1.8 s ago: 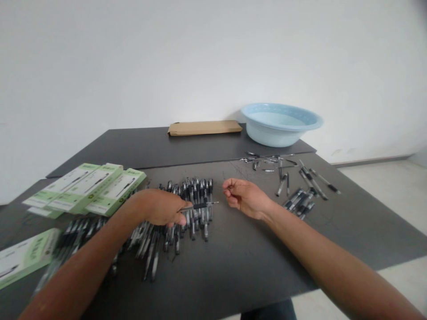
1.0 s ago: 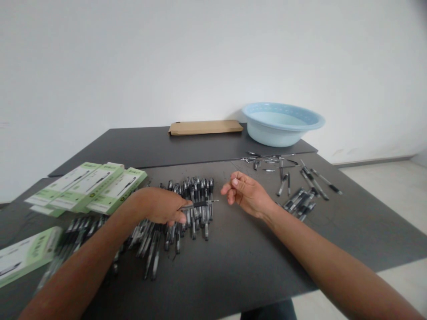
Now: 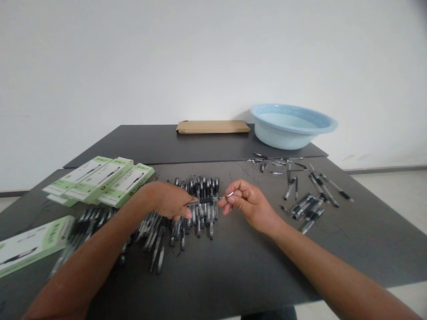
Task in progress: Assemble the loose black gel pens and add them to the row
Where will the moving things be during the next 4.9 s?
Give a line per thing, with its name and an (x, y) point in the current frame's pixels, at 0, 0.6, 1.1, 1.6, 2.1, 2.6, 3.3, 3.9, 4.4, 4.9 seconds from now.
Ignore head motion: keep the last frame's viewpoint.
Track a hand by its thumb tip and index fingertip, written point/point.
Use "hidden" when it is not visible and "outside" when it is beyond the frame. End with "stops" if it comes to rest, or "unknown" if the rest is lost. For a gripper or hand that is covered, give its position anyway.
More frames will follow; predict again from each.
black gel pen with clear barrel: (203, 201) (202, 204) (203, 205) (204, 206) (204, 207) stops
silver pen tip cone: (230, 195) (227, 199) (223, 202) (224, 204) (224, 205) stops
left hand: (188, 216)/(186, 220) (190, 219)/(190, 220) (191, 221)/(192, 219) (191, 223)/(195, 216) (191, 223)/(198, 215) unknown
right hand: (228, 197)/(228, 195) (223, 202)/(226, 201) (221, 206)/(223, 204) (220, 208)/(223, 206) (222, 210)/(222, 207) (221, 217)/(219, 204) (225, 212)/(225, 210) (226, 215)/(224, 209) (224, 217)/(221, 205) (226, 214)/(225, 212)

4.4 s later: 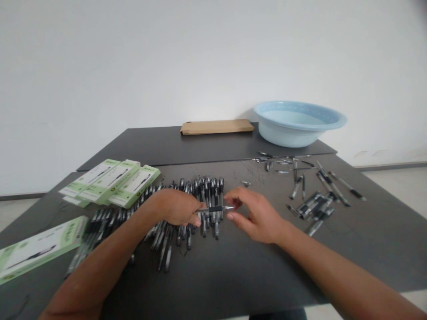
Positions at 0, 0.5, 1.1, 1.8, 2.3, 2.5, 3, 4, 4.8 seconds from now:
right hand: (229, 216)/(226, 205) (231, 214)/(230, 212) (229, 215)/(228, 213) (228, 218)/(226, 211) (231, 217)/(231, 214) (230, 217)/(229, 213) (230, 217)/(229, 213) (227, 219)/(225, 212) (226, 217)/(229, 217)

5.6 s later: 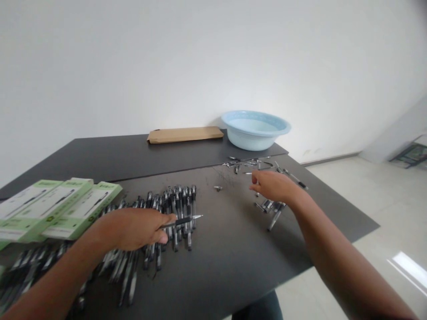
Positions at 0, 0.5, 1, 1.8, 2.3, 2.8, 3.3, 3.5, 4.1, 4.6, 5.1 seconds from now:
black gel pen with clear barrel: (177, 222) (178, 227) (177, 224) (177, 214) (177, 215) (180, 218) (181, 219) (182, 220) (187, 223) (188, 222) (185, 210)
silver pen tip cone: (197, 217) (200, 220) (199, 219) (195, 208) (195, 209) hidden hidden hidden hidden hidden hidden
pen cap with black clip: (260, 207) (240, 193) (217, 176) (208, 199) (203, 207) (199, 211) (200, 212) (200, 213) (204, 219) (207, 215) (206, 202)
left hand: (162, 235)/(174, 220) (162, 242)/(174, 225) (162, 241)/(172, 226) (165, 231)/(170, 223) (166, 233)/(171, 222) (168, 236)/(175, 223) (168, 239)/(177, 222) (169, 239)/(177, 218) (174, 242)/(182, 226) (176, 241)/(184, 217) (177, 233)/(177, 197)
right hand: (251, 188)/(255, 185) (253, 202)/(255, 198) (220, 180)/(217, 177) (207, 203)/(205, 201) (204, 208)/(204, 207) (200, 214)/(198, 214) (201, 215)/(199, 216) (201, 216)/(199, 217) (196, 230)/(192, 224) (197, 224)/(196, 218) (204, 205)/(204, 203)

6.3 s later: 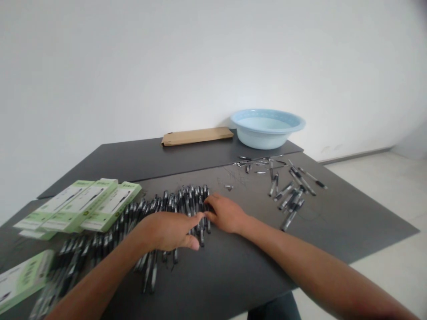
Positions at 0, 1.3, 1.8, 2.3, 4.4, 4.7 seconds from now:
clear pen barrel with black grip: (273, 185) (272, 185) (272, 176) (224, 189) (197, 212) (199, 214)
left hand: (194, 245)/(201, 214) (193, 243)/(197, 219) (192, 244)/(197, 222) (198, 235)/(203, 210) (190, 226)/(194, 199) (190, 228)/(195, 202)
right hand: (206, 213)/(206, 205) (271, 177)/(277, 179) (271, 167)/(273, 174) (229, 180)/(231, 182) unknown

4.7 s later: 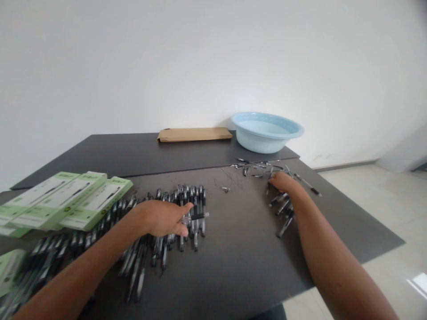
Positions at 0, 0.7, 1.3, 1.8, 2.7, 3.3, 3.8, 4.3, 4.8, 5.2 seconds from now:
thin black ink refill: hidden hidden (269, 187) (267, 170) (227, 189) stops
left hand: (184, 231)/(190, 204) (183, 235)/(189, 210) (182, 237)/(188, 218) (179, 228)/(184, 213) (179, 228)/(176, 229) (180, 228)/(181, 224) (179, 230)/(179, 228) (180, 230)/(179, 230) (180, 228)/(181, 224) (180, 229)/(181, 224)

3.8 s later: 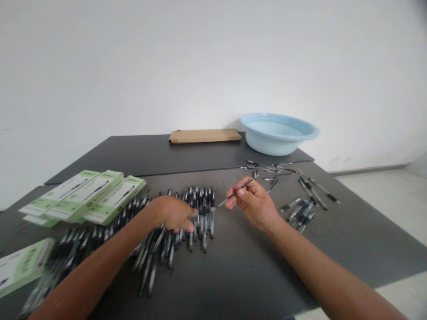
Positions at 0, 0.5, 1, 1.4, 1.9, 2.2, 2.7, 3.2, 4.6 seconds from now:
thin black ink refill: (236, 192) (236, 192) (237, 191) (237, 192) (236, 200) (230, 208) (225, 208) (224, 206) (222, 205)
left hand: (190, 230)/(189, 228) (190, 230)/(189, 230) (190, 228)/(191, 224) (190, 229)/(191, 224) (189, 228)/(189, 227) (189, 229)/(187, 229) (188, 229)/(185, 230) (187, 227)/(185, 229) (184, 226)/(189, 215)
right hand: (240, 191)/(240, 190) (239, 191)/(240, 189) (241, 190)/(242, 189) (239, 192)/(240, 190) (233, 206)/(234, 202) (228, 215)/(226, 209) (224, 220)/(220, 210) (225, 214)/(220, 203) (252, 169)/(252, 171)

